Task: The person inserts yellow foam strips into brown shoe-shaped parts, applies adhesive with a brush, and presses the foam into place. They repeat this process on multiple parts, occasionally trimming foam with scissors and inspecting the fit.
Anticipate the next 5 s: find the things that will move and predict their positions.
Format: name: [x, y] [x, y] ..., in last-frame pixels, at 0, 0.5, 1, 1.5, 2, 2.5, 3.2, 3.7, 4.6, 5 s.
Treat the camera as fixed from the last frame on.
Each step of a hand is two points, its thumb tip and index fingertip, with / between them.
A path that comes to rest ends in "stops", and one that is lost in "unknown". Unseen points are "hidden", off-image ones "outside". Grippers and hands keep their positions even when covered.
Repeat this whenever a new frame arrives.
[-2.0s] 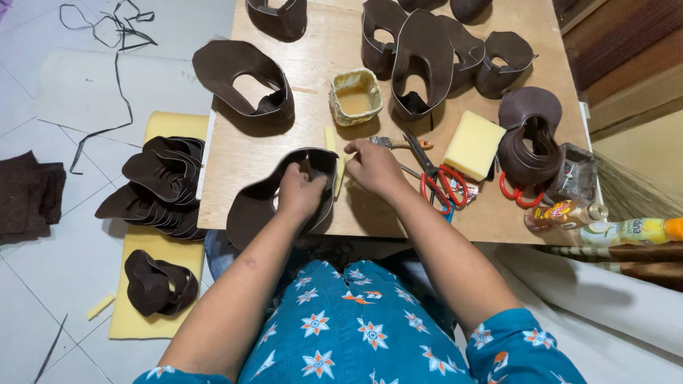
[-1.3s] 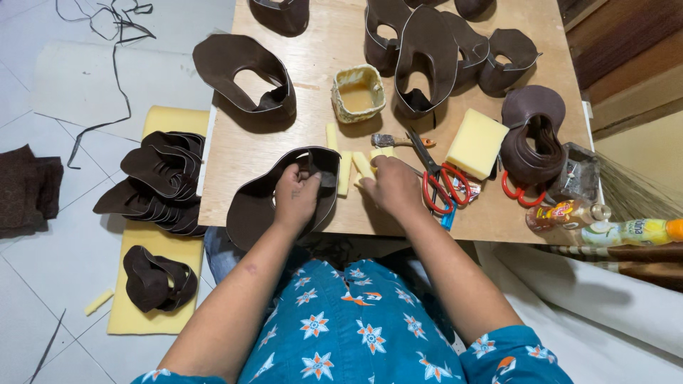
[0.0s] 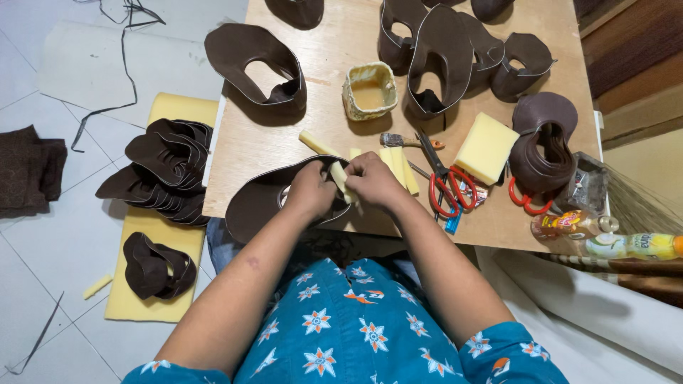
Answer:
brown shoe upper: [269, 201] [266, 202] [274, 204] [281, 203] [281, 202] [289, 202] [280, 188] [280, 195] [278, 200] [282, 195]
left hand: [332, 181]/[327, 170] [332, 185]/[323, 180] [339, 193]/[328, 192] [334, 189]/[332, 175] [333, 193]/[324, 173] [342, 198]/[344, 179] [344, 169]/[332, 174] [349, 178]/[332, 183] [339, 187]/[339, 179] [333, 171]/[321, 178]
right hand: [342, 179]/[345, 178] [334, 170]/[340, 172] [342, 174]/[350, 176] [344, 187]/[350, 178] [346, 178]/[364, 148] [350, 185]/[359, 158] [351, 180]/[349, 173] [353, 187]/[350, 178] [350, 175]/[350, 162] [351, 178]/[351, 160]

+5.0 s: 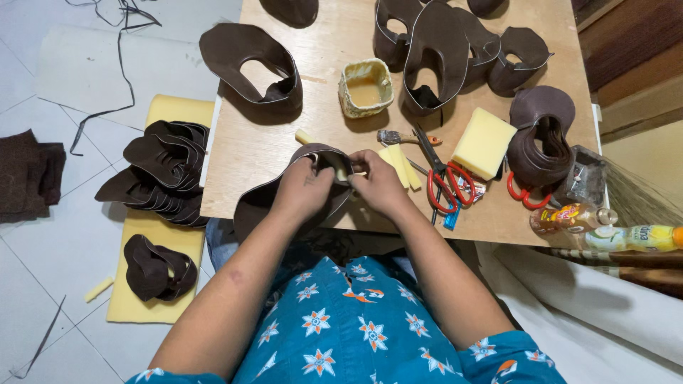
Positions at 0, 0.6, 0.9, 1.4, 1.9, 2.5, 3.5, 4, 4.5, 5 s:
brown shoe upper: [280, 194] [338, 213] [334, 208] [335, 216] [338, 223] stops
left hand: [330, 169]/[319, 176] [324, 156]/[325, 147] [314, 165]/[317, 155] [325, 171]/[320, 164] [317, 174]/[319, 168] [322, 175]/[325, 165] [314, 167]/[312, 167] [318, 165]/[316, 166] [323, 171]/[313, 153] [314, 164]/[316, 156]
right hand: [349, 176]/[348, 158] [356, 156]/[351, 143] [336, 175]/[339, 172] [337, 179]/[340, 176] [333, 188]/[335, 186] [335, 184]/[337, 182] [329, 183]/[317, 180] [334, 191]/[318, 181] [338, 182]/[329, 167] [335, 181]/[333, 174]

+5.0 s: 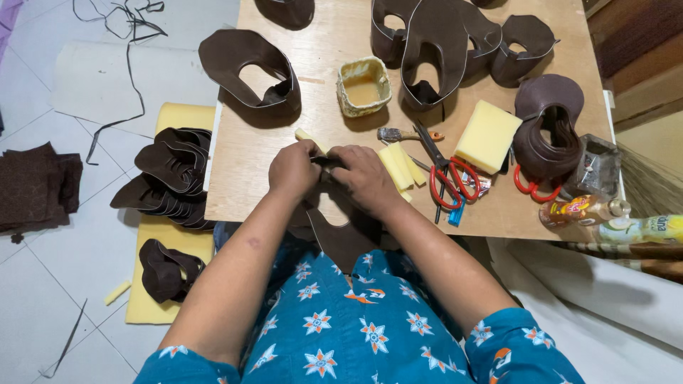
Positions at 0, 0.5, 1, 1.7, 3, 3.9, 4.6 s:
brown shoe upper: [341, 222] [348, 213] [346, 208] [348, 203] [340, 200] [295, 101] [355, 130]
left hand: [317, 165]/[318, 157] [330, 184]/[323, 157] [328, 168]/[324, 161] [324, 164]/[320, 155] [311, 135]/[323, 138] [308, 146]/[311, 140] [319, 154]/[318, 144]
right hand: [337, 181]/[335, 174] [338, 163]/[337, 154] [333, 163]/[345, 152] [356, 167]/[356, 153] [349, 150]/[350, 139] [343, 160]/[362, 152] [346, 152]/[350, 160]

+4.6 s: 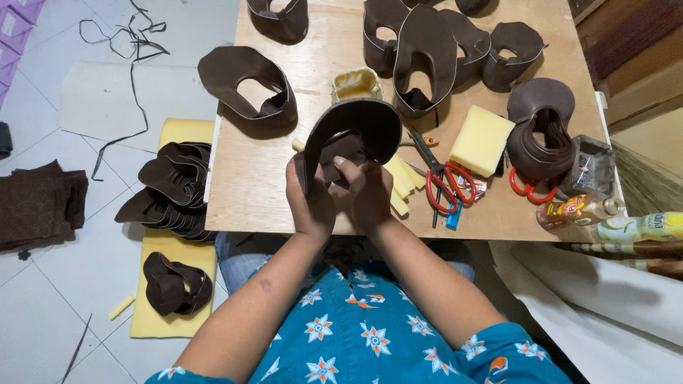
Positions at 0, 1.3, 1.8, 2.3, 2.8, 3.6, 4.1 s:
brown shoe upper: [350, 139] [351, 145] [352, 146] [344, 142] [293, 207] [302, 212] [289, 209]
left hand: [316, 162]/[315, 153] [325, 173]/[325, 167] [323, 177]/[322, 170] [317, 181]/[309, 163] [368, 207]/[359, 198] [331, 158]/[330, 174] [330, 173]/[318, 171]
right hand: [342, 159]/[346, 167] [345, 168]/[338, 157] [341, 174]/[332, 165] [352, 166]/[350, 154] [344, 148]/[345, 151] [339, 179]/[343, 167] [370, 138]/[372, 138]

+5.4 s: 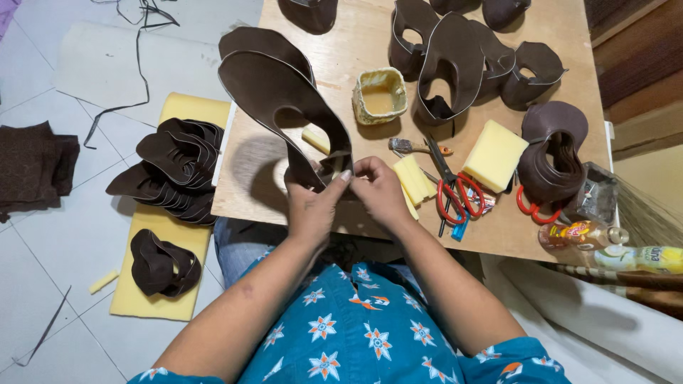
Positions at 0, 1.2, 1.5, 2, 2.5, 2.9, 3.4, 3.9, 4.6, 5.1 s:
brown shoe upper: [290, 117] [286, 125] [284, 124] [279, 122] [276, 122] [273, 125] stops
yellow foam strip: [334, 171] hidden hidden [308, 174] [308, 174] [308, 175] [311, 170] stops
glue brush with orange handle: [417, 147] [434, 116] [466, 126] [482, 161] [455, 178] [449, 185] [444, 202] [447, 201] [443, 191] [430, 196]
thin metal rod: [430, 176] [414, 137] [427, 130] [466, 108] [469, 134] [448, 157] [440, 140] hidden hidden [421, 133]
left hand: [345, 177]/[319, 164] [296, 172]/[278, 163] [295, 172]/[281, 167] [293, 172]/[281, 168] [293, 175]/[280, 170] [293, 174]/[280, 170] [301, 177]/[280, 171] stops
right hand: [350, 179]/[352, 171] [430, 126]/[437, 103] [464, 121]/[473, 116] [466, 152]/[484, 158] [444, 176]/[450, 167] [441, 182]/[445, 171] [456, 157]/[443, 157] [455, 152]/[431, 149] [468, 154]/[445, 150] [444, 154]/[432, 147]

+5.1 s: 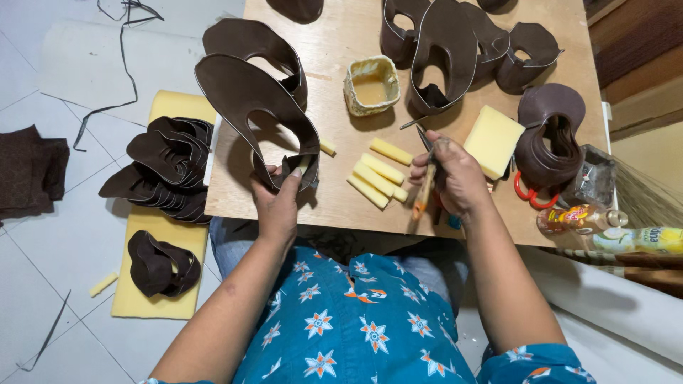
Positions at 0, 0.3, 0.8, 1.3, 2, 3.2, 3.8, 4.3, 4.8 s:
brown shoe upper: [259, 119] [263, 119] [282, 115] [284, 114] [280, 123] [308, 124] [302, 122] [320, 136] [322, 133]
yellow foam strip: [304, 164] hidden hidden hidden hidden hidden [306, 190] hidden hidden
glue brush with orange handle: [426, 187] [373, 240] [363, 203] [402, 112] [391, 65] [330, 182] [339, 185] [353, 178] [340, 205]
left hand: [295, 173]/[274, 167] [294, 174]/[278, 171] [299, 167]/[271, 159] [288, 171]/[272, 160] [281, 176]/[268, 166] [297, 173]/[284, 163] [294, 177]/[286, 165] [307, 178]/[284, 166] [313, 179]/[288, 164]
right hand: [439, 143]/[427, 136] [379, 215]/[368, 208] [377, 212]/[375, 188] [388, 124]/[392, 113] [380, 65]/[389, 57] [323, 192]/[325, 180] [329, 197]/[323, 187] [354, 185]/[353, 178] [338, 215]/[333, 194]

